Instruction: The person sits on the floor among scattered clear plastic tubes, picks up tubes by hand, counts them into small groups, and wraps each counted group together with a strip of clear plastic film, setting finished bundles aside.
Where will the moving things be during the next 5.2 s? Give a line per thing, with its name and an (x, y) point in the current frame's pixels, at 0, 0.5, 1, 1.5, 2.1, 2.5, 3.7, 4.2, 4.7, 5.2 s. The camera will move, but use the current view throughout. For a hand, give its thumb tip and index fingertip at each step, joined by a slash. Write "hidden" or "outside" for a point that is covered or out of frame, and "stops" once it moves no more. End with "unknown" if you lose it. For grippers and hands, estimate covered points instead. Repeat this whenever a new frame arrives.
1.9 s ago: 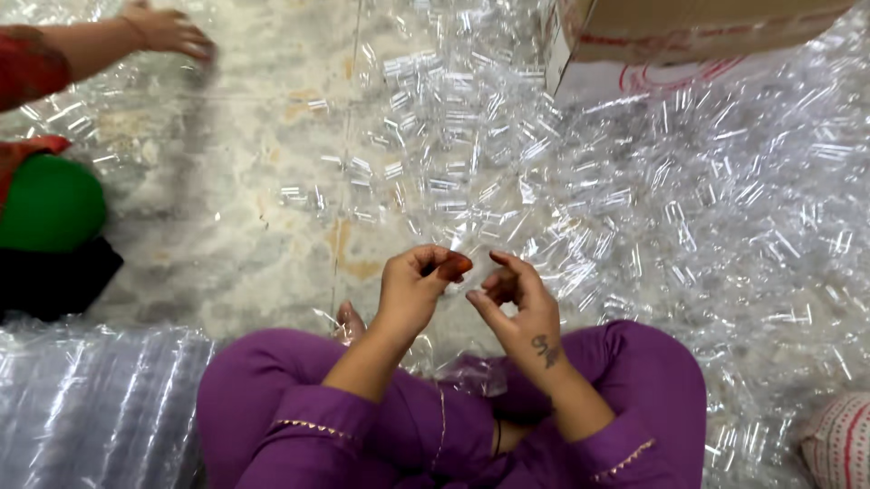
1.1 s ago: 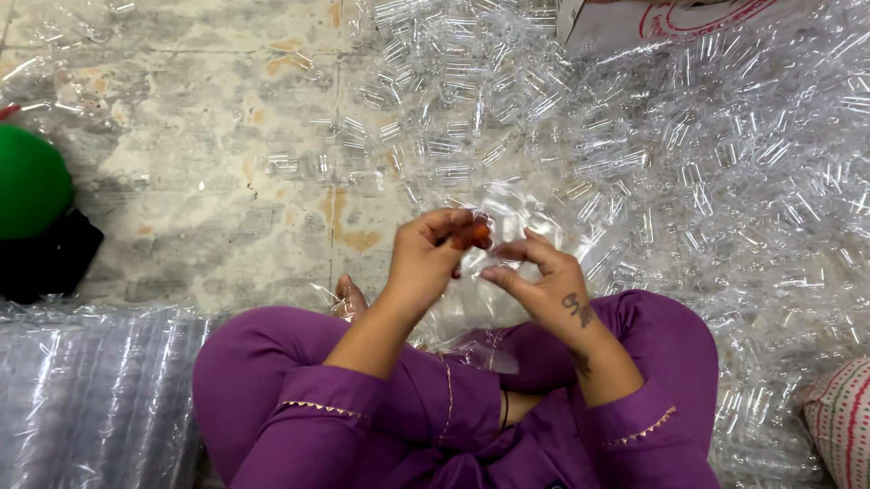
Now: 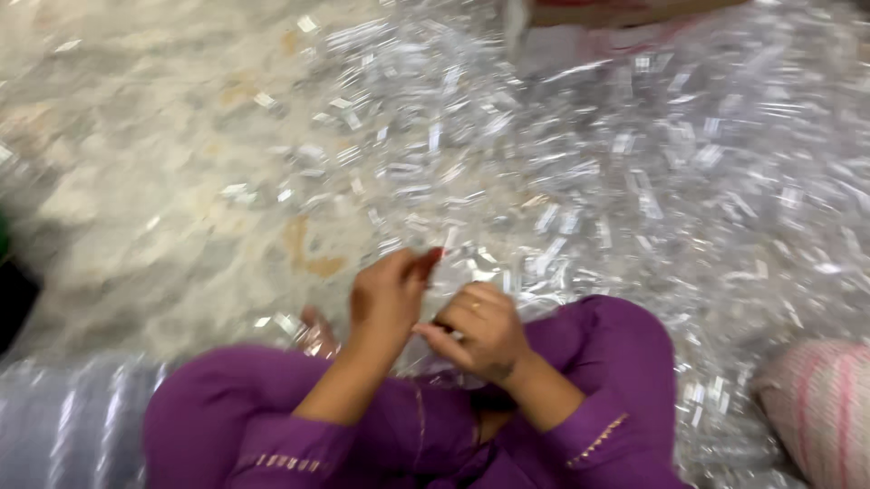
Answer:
clear plastic film bag: (462, 278) (438, 286) (427, 275) (439, 274) (457, 272) (425, 257) (388, 273) (412, 266) hidden hidden
left hand: (426, 262)/(423, 270) (408, 293)/(401, 286) (377, 287)/(359, 274) (384, 281)/(386, 234) (413, 261)/(417, 234) (445, 287)/(460, 269) (396, 349)/(394, 336) (479, 315)/(443, 268) (456, 265)/(468, 250) (442, 242)/(469, 247)
right hand: (417, 335)/(440, 326) (428, 326)/(456, 317) (437, 324)/(454, 326) (443, 311)/(461, 308) (474, 272)/(484, 254) (435, 274)/(439, 246) (547, 238)/(567, 210) (500, 284)/(505, 212) (539, 233)/(554, 192) (526, 285)/(521, 238)

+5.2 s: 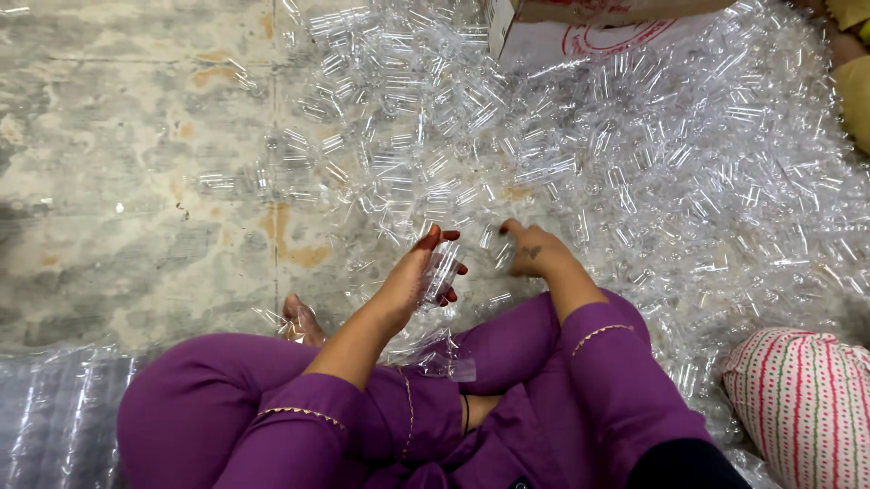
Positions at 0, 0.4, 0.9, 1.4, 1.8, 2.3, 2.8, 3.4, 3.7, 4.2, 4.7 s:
stack of clear plastic tubes: (440, 272) (453, 271) (454, 253) (414, 207) (421, 222) (405, 225) (407, 227) (399, 229) (407, 228) (425, 237) (422, 269)
left hand: (432, 231)/(457, 237) (471, 279)/(453, 244) (484, 288)/(463, 208) (467, 245)/(386, 187) (453, 240)/(429, 224) (435, 238)/(410, 229) (437, 243)/(415, 236) (430, 246)/(404, 236) (440, 243)/(408, 233) (468, 267)/(430, 238) (420, 315)/(415, 292)
right hand: (511, 276)/(505, 231) (514, 258)/(497, 224) (509, 237)/(495, 228) (491, 215)/(505, 181) (474, 242)/(468, 221) (439, 195)/(439, 178) (424, 200)/(434, 177) (454, 169)/(470, 146) (585, 154)/(631, 119) (450, 268)/(456, 208) (414, 322)/(405, 306)

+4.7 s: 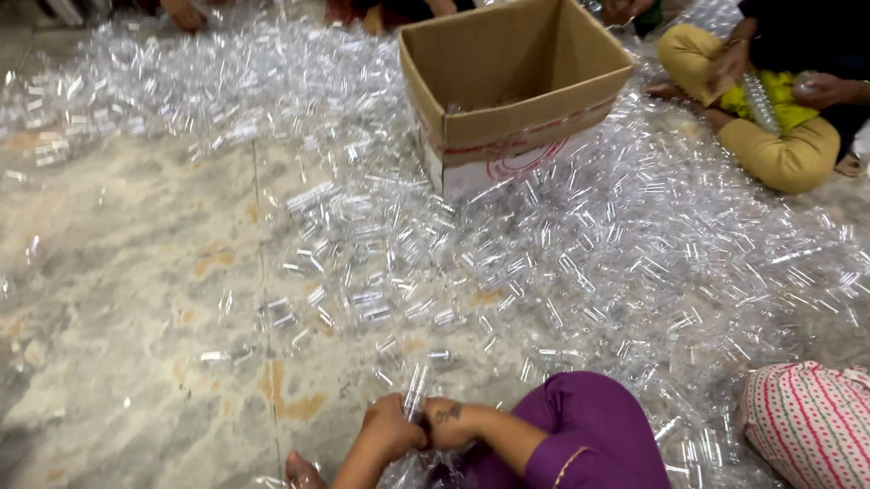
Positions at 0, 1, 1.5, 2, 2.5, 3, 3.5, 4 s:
stack of clear plastic tubes: (417, 391) (395, 365) (439, 385) (428, 369) (440, 354) (412, 340) (357, 325) (411, 334)
left hand: (424, 441)/(416, 417) (406, 392)/(388, 366) (434, 411)/(423, 380) (418, 397)/(406, 371) (428, 398)/(413, 366) (416, 377)/(394, 351) (380, 365)/(357, 354) (414, 382)/(394, 353)
right hand: (421, 450)/(410, 435) (468, 311)/(471, 283) (458, 320)/(459, 297) (508, 307)/(520, 289) (484, 334)/(453, 295) (436, 354)/(423, 325) (400, 373)/(385, 343) (505, 265)/(506, 246)

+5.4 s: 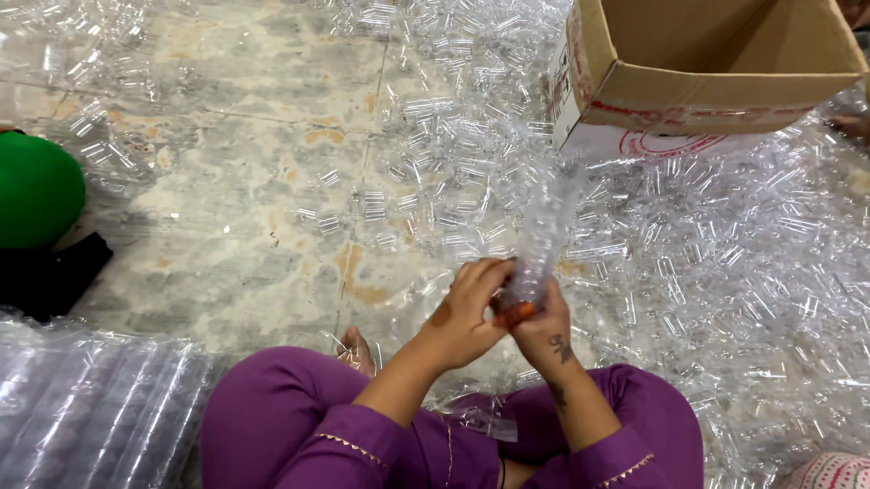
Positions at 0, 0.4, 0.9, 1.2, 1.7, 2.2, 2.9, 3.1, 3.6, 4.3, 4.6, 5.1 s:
clear plastic film bag: (435, 299) (548, 300) (604, 283) (572, 289) (523, 222) (581, 207) (475, 250) (430, 209) (468, 298) (431, 328) (402, 325) (402, 330)
stack of clear plastic tubes: (541, 242) (766, 230) (782, 252) (758, 259) (744, 204) (565, 246) (519, 251) (452, 278) (446, 298) (418, 302) (387, 310) (376, 305)
left hand: (533, 312)/(518, 261) (379, 290)/(374, 253) (531, 325)/(520, 300) (547, 359)/(504, 269) (407, 218)/(414, 187) (497, 271)/(494, 229) (445, 218)/(440, 192) (369, 178)/(360, 174) (577, 407)/(578, 408) (441, 306)/(437, 330) (525, 416)/(527, 397) (498, 303)/(486, 274)
right hand: (496, 310)/(518, 271) (615, 276)/(651, 255) (653, 277)/(698, 262) (633, 292)/(675, 271) (635, 260)/(651, 251) (505, 294)/(524, 271) (511, 312)/(536, 280) (488, 332)/(506, 281) (465, 326)/(476, 305) (543, 265)/(555, 252) (551, 260)/(624, 222) (547, 267)/(561, 244)

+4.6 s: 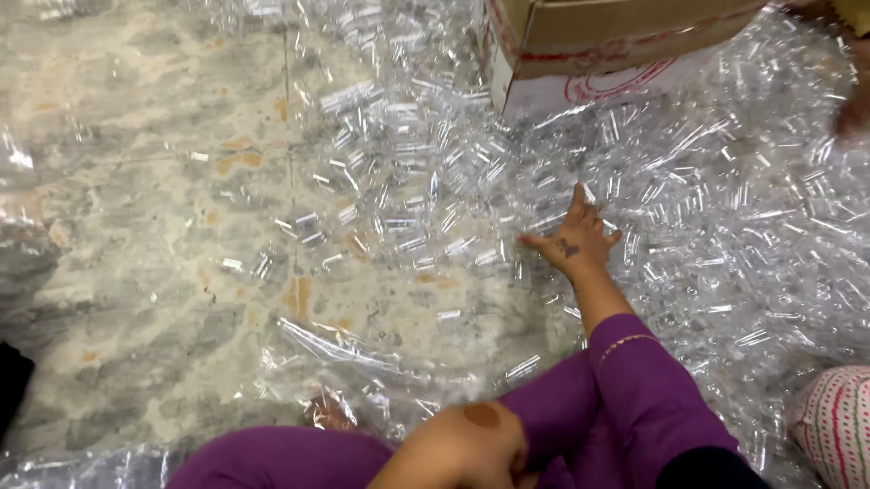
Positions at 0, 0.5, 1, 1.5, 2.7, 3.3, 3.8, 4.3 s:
stack of clear plastic tubes: hidden hidden (498, 315) (499, 318) (472, 287) (475, 298) (468, 284) (458, 282)
left hand: (518, 430)/(517, 406) (466, 309)/(447, 280) (513, 335)/(497, 281) (486, 305)/(502, 269) (493, 304)/(476, 255) (495, 327)/(483, 284) (496, 297)/(469, 267) (474, 295)/(449, 264)
right hand: (517, 239)/(585, 180) (514, 249)/(523, 220) (490, 341)/(480, 260) (649, 238)/(659, 224) (522, 344)/(508, 268) (488, 366)/(490, 328) (565, 252)/(543, 247) (532, 259)/(511, 271)

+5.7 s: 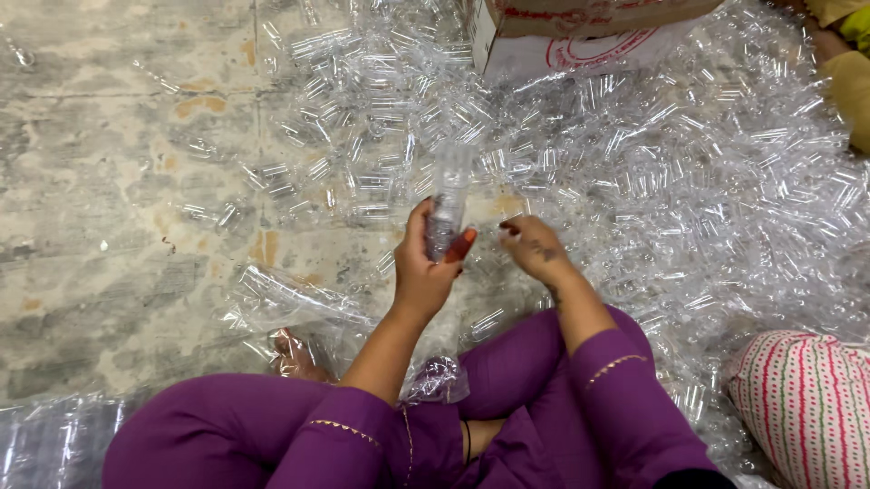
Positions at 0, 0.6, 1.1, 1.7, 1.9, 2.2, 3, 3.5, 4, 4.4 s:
clear plastic film bag: (333, 326) (333, 326) (333, 326) (333, 326) (333, 326) (333, 326) (331, 335) (352, 355) (379, 348) (344, 338)
stack of clear plastic tubes: (304, 296) (304, 296) (304, 296) (304, 296) (304, 296) (304, 296) (316, 313) (325, 325) (356, 343) (324, 330)
stack of clear plastic tubes: (449, 204) (440, 199) (448, 207) (484, 213) (526, 229) (515, 210) (526, 293) (488, 362) (372, 338) (341, 326)
left hand: (472, 233)/(439, 199) (461, 227)/(441, 204) (430, 214)/(447, 204) (458, 232)/(459, 221) (480, 262)/(482, 242) (476, 245)/(467, 225) (356, 335)/(362, 315) (437, 342)/(424, 334) (512, 416)/(506, 406) (439, 388)/(454, 378)
right hand: (497, 236)/(503, 219) (496, 287)/(491, 280) (471, 269)/(462, 256) (545, 188)/(541, 176) (598, 191)/(587, 185) (571, 184)/(528, 174) (564, 353)/(572, 303) (532, 406)/(530, 360) (452, 372)/(432, 346) (444, 364)/(432, 344)

